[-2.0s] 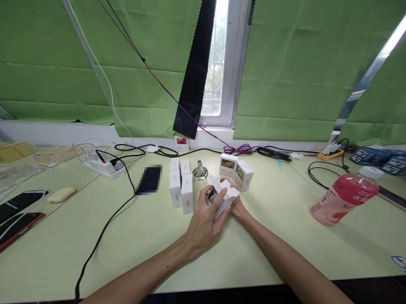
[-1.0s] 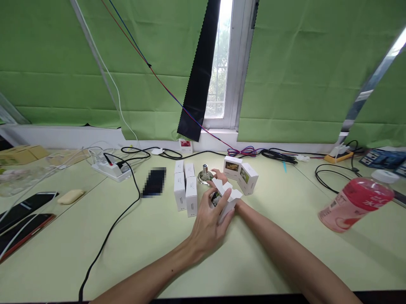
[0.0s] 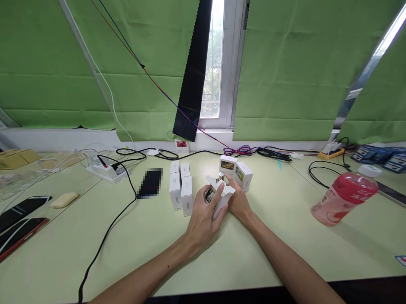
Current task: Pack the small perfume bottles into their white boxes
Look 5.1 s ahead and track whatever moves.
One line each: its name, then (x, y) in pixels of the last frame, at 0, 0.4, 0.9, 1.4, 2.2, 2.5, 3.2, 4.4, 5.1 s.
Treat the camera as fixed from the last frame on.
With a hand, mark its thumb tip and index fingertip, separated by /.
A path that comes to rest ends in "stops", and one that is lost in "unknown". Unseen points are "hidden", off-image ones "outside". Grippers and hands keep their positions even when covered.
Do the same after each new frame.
small clear glass perfume bottle with silver cap: (221, 180) (222, 179) (225, 181) (228, 180) (233, 181) (235, 175) (238, 173) (228, 183) (233, 178)
left hand: (223, 205)/(223, 184) (222, 204)/(221, 182) (221, 203)/(218, 181) (220, 203)/(218, 181) (220, 203)/(216, 181) (220, 202)/(216, 180) (222, 205)/(221, 183) (223, 206)/(226, 185) (224, 207)/(218, 182)
right hand: (224, 191)/(224, 174) (224, 191)/(226, 171) (226, 191)/(222, 172) (226, 189)/(226, 172) (230, 179)/(235, 165) (235, 173)/(243, 161) (243, 168)/(251, 162) (231, 175)/(236, 168) (228, 177)/(234, 169)

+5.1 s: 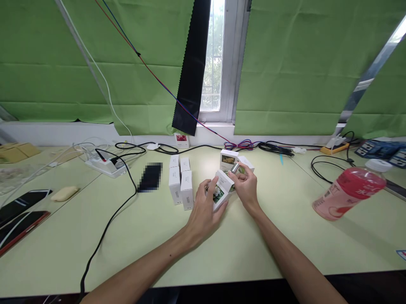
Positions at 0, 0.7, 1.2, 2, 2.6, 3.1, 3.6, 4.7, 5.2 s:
left hand: (224, 202)/(218, 176) (224, 203)/(213, 175) (225, 202)/(210, 176) (225, 201)/(213, 177) (227, 202)/(215, 177) (226, 201)/(216, 180) (227, 204)/(215, 181) (226, 202)/(215, 184) (225, 201)/(216, 185)
right hand: (228, 171)/(234, 164) (228, 172)/(233, 164) (229, 171)/(234, 164) (230, 171)/(236, 163) (227, 173)/(234, 166) (227, 174)/(236, 169) (225, 176)/(236, 170) (223, 180)/(233, 172) (224, 180)/(232, 171)

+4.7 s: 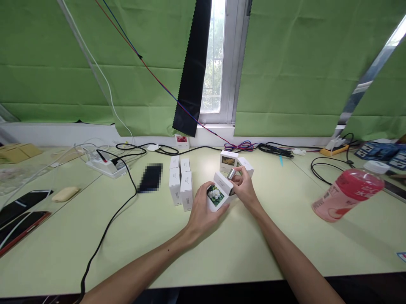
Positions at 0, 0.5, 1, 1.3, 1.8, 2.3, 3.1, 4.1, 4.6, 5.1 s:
right hand: (223, 181)/(233, 173) (224, 181)/(232, 172) (223, 182)/(232, 173) (223, 179)/(232, 173) (225, 174)/(232, 174) (225, 174)/(232, 175) (224, 175)/(232, 176) (224, 182)/(230, 179) (224, 186)/(229, 181) (223, 186)/(228, 182)

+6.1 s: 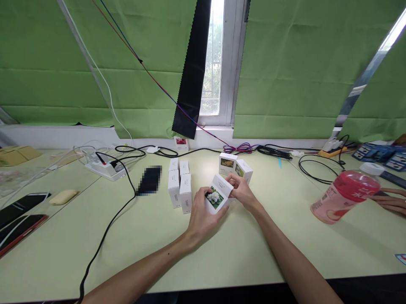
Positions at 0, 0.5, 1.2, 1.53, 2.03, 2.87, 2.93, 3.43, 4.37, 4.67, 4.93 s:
left hand: (225, 205)/(213, 193) (225, 205)/(212, 193) (225, 205)/(212, 193) (225, 205)/(212, 192) (225, 206)/(212, 192) (226, 205)/(212, 188) (226, 206)/(213, 188) (228, 214)/(218, 189) (219, 197)/(212, 183) (215, 194)/(208, 182) (214, 193)/(208, 181)

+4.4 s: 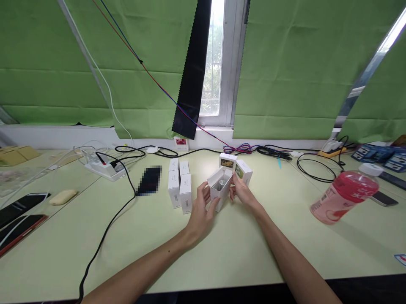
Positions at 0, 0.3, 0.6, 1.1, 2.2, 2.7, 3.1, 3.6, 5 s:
left hand: (219, 197)/(212, 183) (215, 195)/(208, 183) (214, 194)/(208, 181) (213, 194)/(211, 180) (213, 196)/(212, 180) (214, 198)/(217, 182) (215, 198)/(214, 177) (216, 198)/(212, 175) (217, 201)/(218, 180)

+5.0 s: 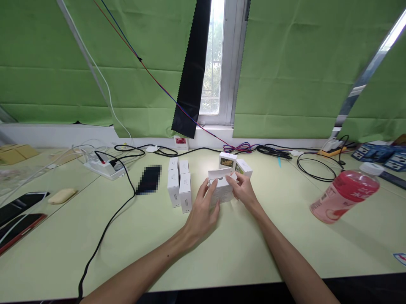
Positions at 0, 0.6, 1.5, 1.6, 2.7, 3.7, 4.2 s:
right hand: (226, 175)/(230, 183) (225, 176)/(229, 183) (226, 177)/(229, 184) (225, 177)/(229, 184) (226, 176)/(227, 183) (228, 173)/(226, 178) (227, 175)/(226, 168)

